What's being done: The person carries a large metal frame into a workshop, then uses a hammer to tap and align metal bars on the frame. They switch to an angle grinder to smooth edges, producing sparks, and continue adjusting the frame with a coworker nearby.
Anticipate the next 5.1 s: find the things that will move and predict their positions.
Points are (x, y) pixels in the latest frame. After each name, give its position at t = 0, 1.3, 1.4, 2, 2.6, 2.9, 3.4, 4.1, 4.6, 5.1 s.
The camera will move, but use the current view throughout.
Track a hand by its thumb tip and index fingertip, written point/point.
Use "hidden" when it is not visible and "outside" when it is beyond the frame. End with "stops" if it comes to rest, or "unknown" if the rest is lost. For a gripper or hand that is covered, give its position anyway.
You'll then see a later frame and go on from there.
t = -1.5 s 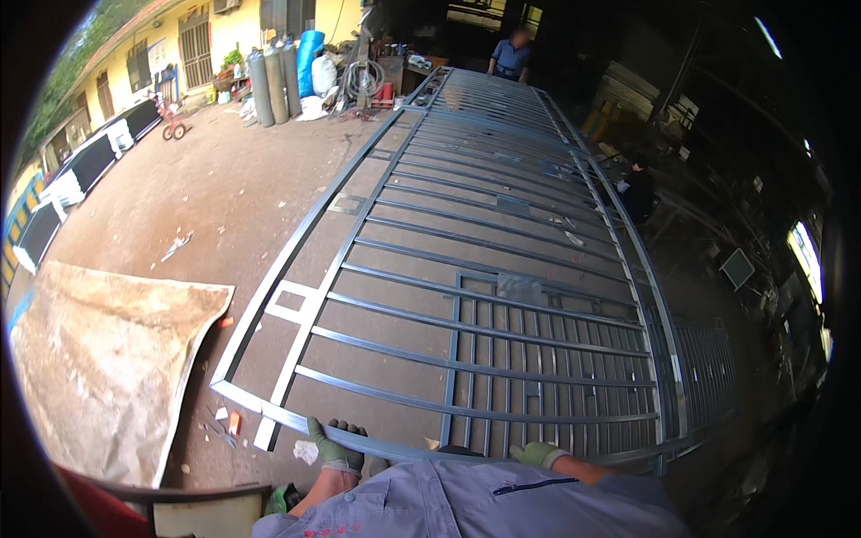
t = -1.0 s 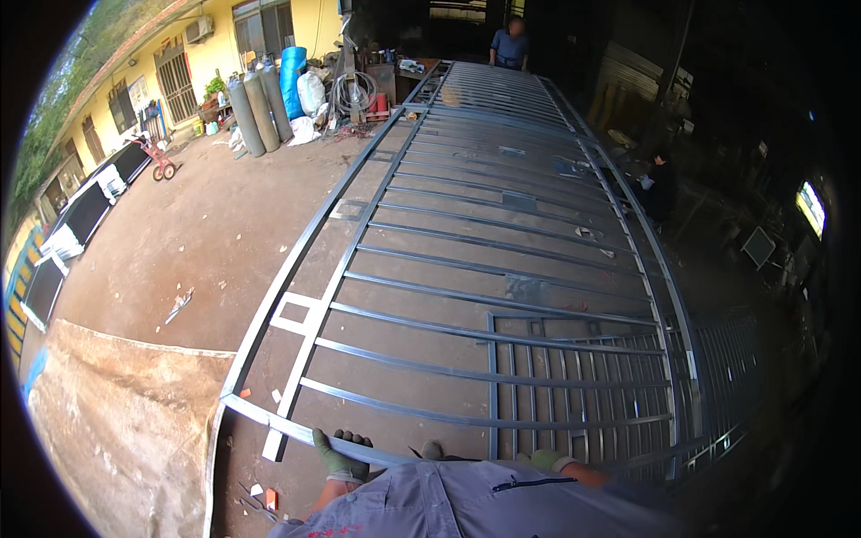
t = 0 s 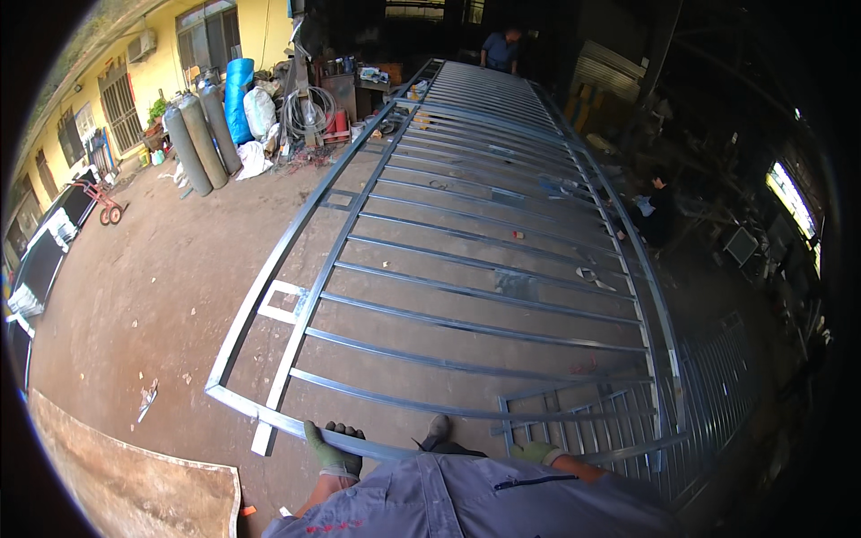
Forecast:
large barred metal frame: (482, 213) (456, 80) (456, 79) (444, 63) (447, 52) (445, 47) (439, 40) (450, 38) (453, 35) (460, 34)
left hand: (303, 421)/(331, 430) (384, 125)/(394, 130) (386, 124)/(395, 129) (389, 88)/(395, 92) (403, 68)/(407, 72) (404, 61)/(408, 63) (402, 54)/(406, 56) (418, 50)/(422, 52) (427, 44)/(431, 47) (437, 42)/(440, 44)
right hand: (512, 449)/(516, 453) (468, 146)/(473, 155) (468, 144)/(474, 152) (445, 109)/(448, 114) (450, 85)/(452, 90) (447, 77)/(449, 81) (442, 66)/(443, 68) (454, 59)/(456, 60) (459, 53)/(461, 54) (467, 50)/(468, 52)

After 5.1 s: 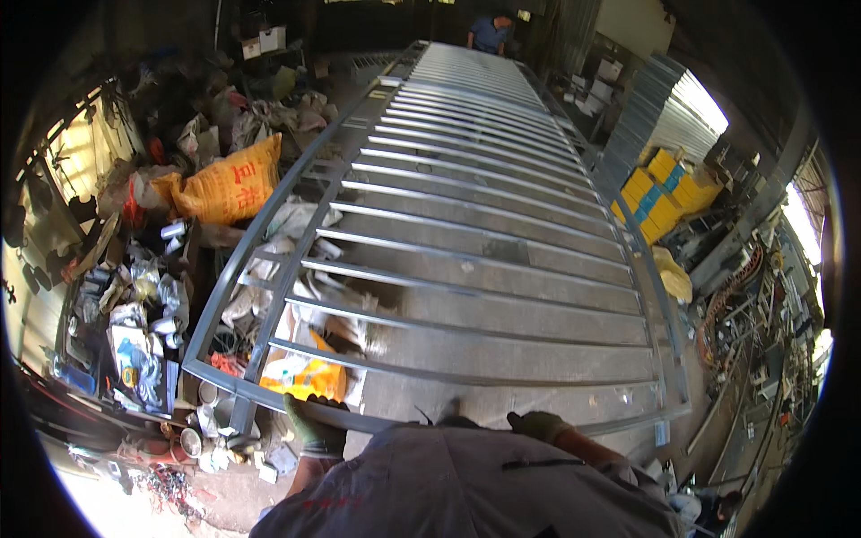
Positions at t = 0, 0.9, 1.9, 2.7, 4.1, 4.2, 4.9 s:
large barred metal frame: (468, 188) (470, 109) (437, 65) (416, 50) (399, 38) (400, 38) (403, 49)
left hand: (281, 391)/(309, 397) (369, 143)/(384, 149) (361, 72)/(368, 76) (350, 51)/(355, 55) (345, 34)/(346, 36) stops
right hand: (511, 429)/(517, 427) (505, 185)/(509, 190) (427, 84)/(434, 93) (391, 58)/(393, 65) (356, 42)/(354, 47) stops

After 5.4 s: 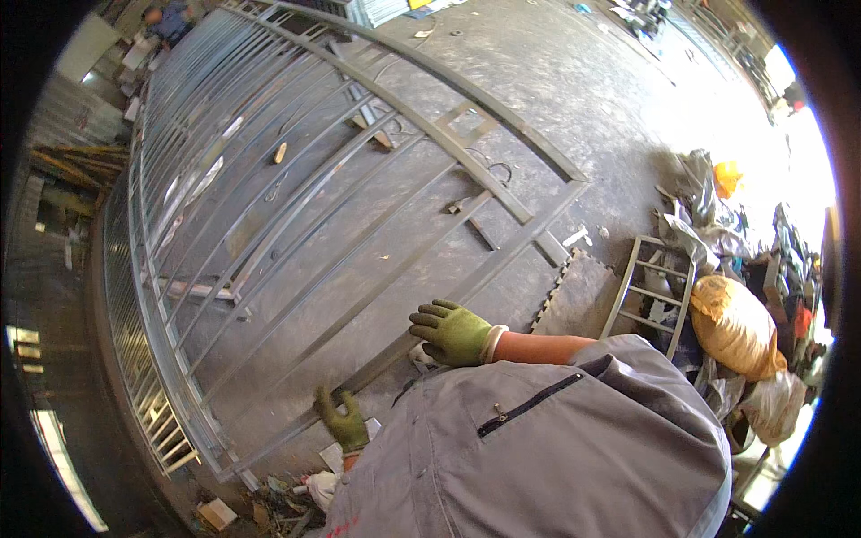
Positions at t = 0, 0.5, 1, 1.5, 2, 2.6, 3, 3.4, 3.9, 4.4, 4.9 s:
large barred metal frame: (269, 182) (322, 145) (430, 92) (498, 47) (276, 242) stops
claw hammer: (475, 226) (475, 226) (475, 226) (475, 226) (475, 226) (475, 226) (475, 226) (457, 208) (505, 186) (629, 137) (639, 139)
left hand: (342, 395)/(323, 386) (474, 294)/(462, 270) (558, 218)/(536, 211) (572, 165)/(557, 163) (557, 108)/(536, 106) (587, 145)/(580, 151) (521, 186)/(516, 193) (490, 208)/(485, 215) (526, 178)/(526, 181) (635, 144)/(633, 143) (587, 134)/(576, 125)
right hand: (425, 349)/(411, 331) (566, 337)/(563, 335) (607, 363)/(604, 368) (685, 202)/(683, 205) (645, 176)/(643, 181) (622, 149)/(620, 155) (594, 174)/(593, 179) (571, 185)/(569, 190) (581, 176)/(579, 180) (624, 140)/(620, 143) (643, 142)/(640, 148)

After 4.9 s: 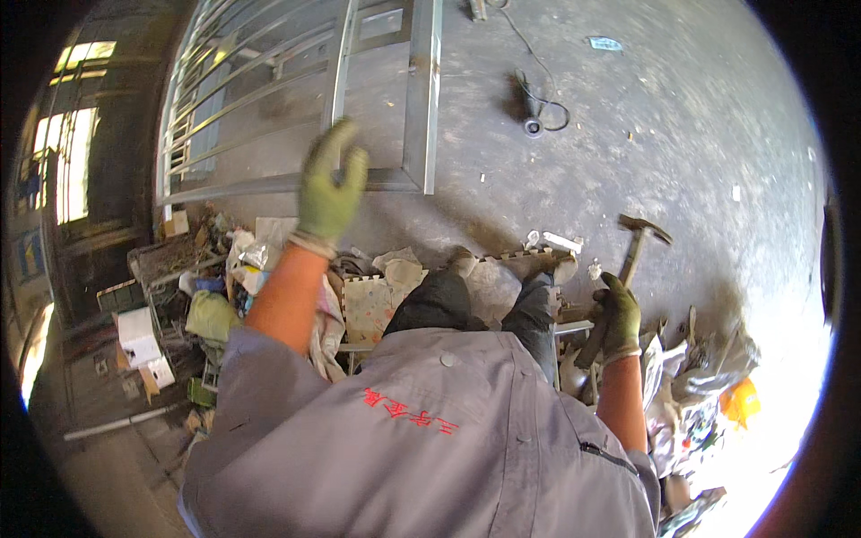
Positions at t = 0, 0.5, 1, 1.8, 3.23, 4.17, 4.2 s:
large barred metal frame: (269, 74) (284, 54) (280, 54) (280, 36) outside outside outside
claw hammer: (628, 266) (502, 278) (455, 251) (438, 247) (666, 319) (708, 4) outside
left hand: (368, 156)/(360, 130) (332, 150)/(319, 144) (330, 157)/(319, 154) (335, 156)/(326, 151) (287, 133)/(283, 144) outside outside
right hand: (611, 278)/(602, 276) (444, 311)/(439, 303) (402, 285)/(397, 288) (404, 285)/(397, 291) (678, 269)/(668, 280) unknown

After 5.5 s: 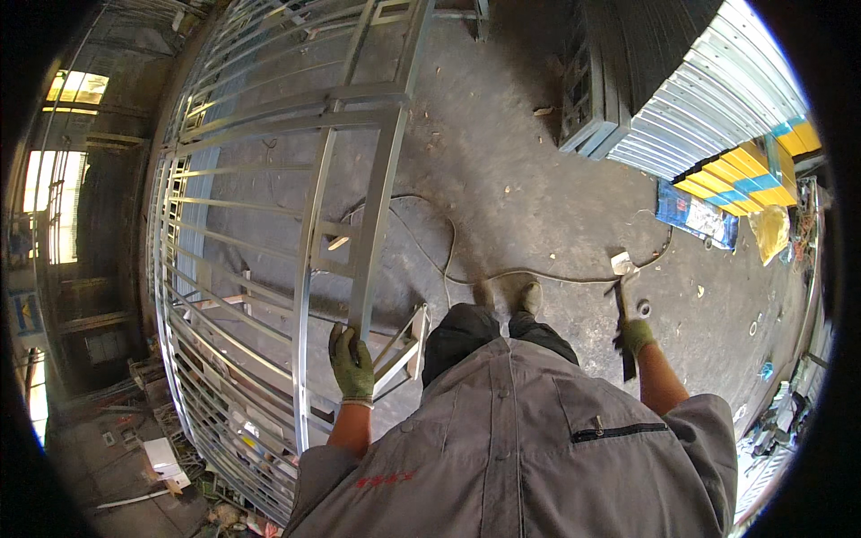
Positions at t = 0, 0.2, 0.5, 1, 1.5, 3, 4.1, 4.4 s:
large barred metal frame: (256, 155) (256, 155) (280, 64) (305, 54) (314, 51) (304, 75) (303, 85) (311, 82)
claw hammer: (623, 313) (609, 204) (511, 116) (446, 59) (440, 60) (411, 100) stops
left hand: (360, 339)/(349, 324) (355, 227)/(346, 212) (373, 110)/(361, 105) (373, 93)/(371, 100) (376, 88)/(376, 94) (371, 111)/(371, 116) (368, 118)/(367, 123) (370, 118)/(369, 123)
right hand: (615, 320)/(614, 331) (605, 209)/(600, 222) (513, 118)/(508, 133) (454, 59)/(456, 73) (451, 60)/(453, 69) (406, 116)/(403, 126) stops

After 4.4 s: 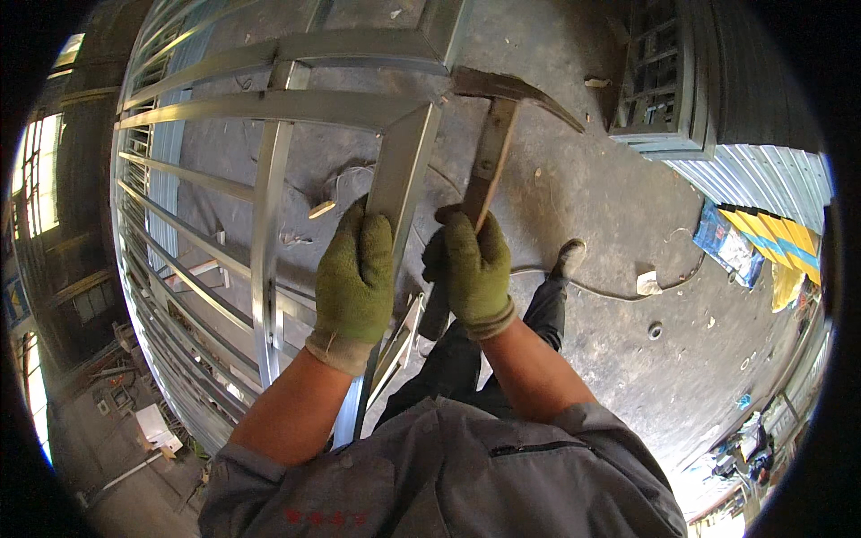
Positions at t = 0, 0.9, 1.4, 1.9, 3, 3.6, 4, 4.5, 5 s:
large barred metal frame: (209, 108) (214, 97) (208, 109) (181, 159) (283, 264) (317, 315) (314, 334) (313, 337) (294, 341)
claw hammer: (486, 168) (491, 155) (487, 158) (504, 160) (503, 295) (458, 294) (452, 310) (452, 318) (431, 303)
left hand: (379, 223)/(375, 207) (372, 211)/(371, 193) (378, 218)/(373, 201) (347, 223)/(346, 205) (337, 358)/(343, 352) (357, 360)/(365, 355) (364, 365)/(368, 357) (361, 364)/(367, 355) (349, 365)/(355, 357)
right hand: (460, 222)/(448, 217) (446, 212)/(433, 207) (458, 215)/(449, 208) (501, 240)/(492, 225) (573, 298)/(530, 251) (490, 301)/(467, 265) (472, 332)/(446, 298) (462, 346)/(436, 319) (460, 333)/(431, 301)

